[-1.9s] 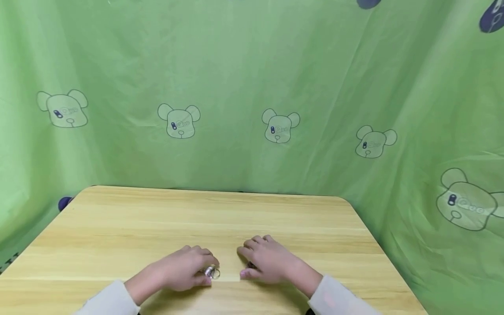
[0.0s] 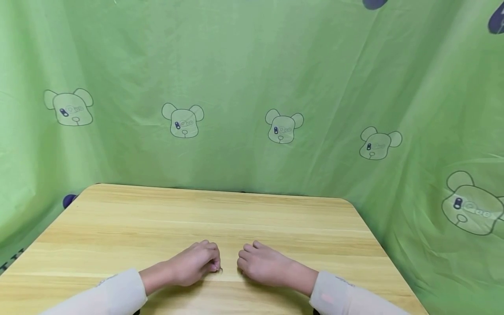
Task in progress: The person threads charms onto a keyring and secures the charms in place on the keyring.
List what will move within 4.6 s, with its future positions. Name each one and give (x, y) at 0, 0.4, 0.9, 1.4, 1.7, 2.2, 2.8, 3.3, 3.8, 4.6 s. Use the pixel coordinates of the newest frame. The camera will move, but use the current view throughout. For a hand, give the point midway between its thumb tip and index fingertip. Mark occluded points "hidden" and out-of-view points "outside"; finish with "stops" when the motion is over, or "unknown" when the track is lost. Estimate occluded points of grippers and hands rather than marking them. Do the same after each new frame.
metal key on a keyring: (217, 270) (214, 269) (215, 258) (217, 243) (218, 237) (223, 234) (231, 224) (236, 217) (240, 217) (242, 221)
small orange and blue charm: hidden hidden hidden hidden (247, 237) (246, 232) (248, 219) (250, 216) (250, 217) (249, 220)
left hand: (230, 268) (230, 261) (230, 248) (231, 235) (231, 230) (236, 225) (243, 212) (249, 205) (253, 206) (256, 208)
right hand: (256, 265) (256, 266) (255, 259) (256, 239) (255, 231) (254, 222) (258, 208) stops

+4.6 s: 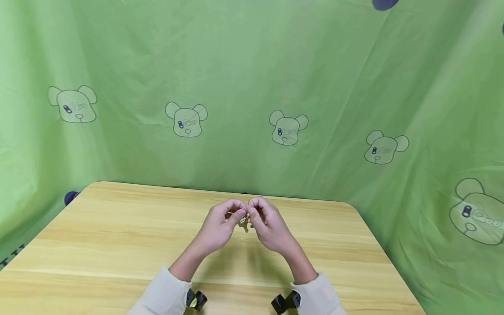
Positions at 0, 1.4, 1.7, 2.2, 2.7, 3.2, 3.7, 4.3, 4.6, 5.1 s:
metal key on a keyring: (244, 223) (238, 217) stops

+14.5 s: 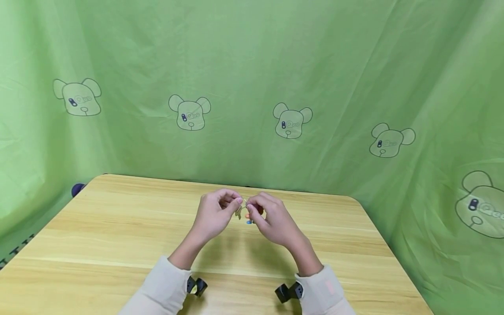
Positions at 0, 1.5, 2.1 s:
metal key on a keyring: (239, 211) (229, 238) (235, 248)
small orange and blue charm: (249, 219) (246, 249) (250, 258)
left hand: (254, 199) (243, 231) (247, 240)
right hand: (259, 208) (253, 239) (258, 248)

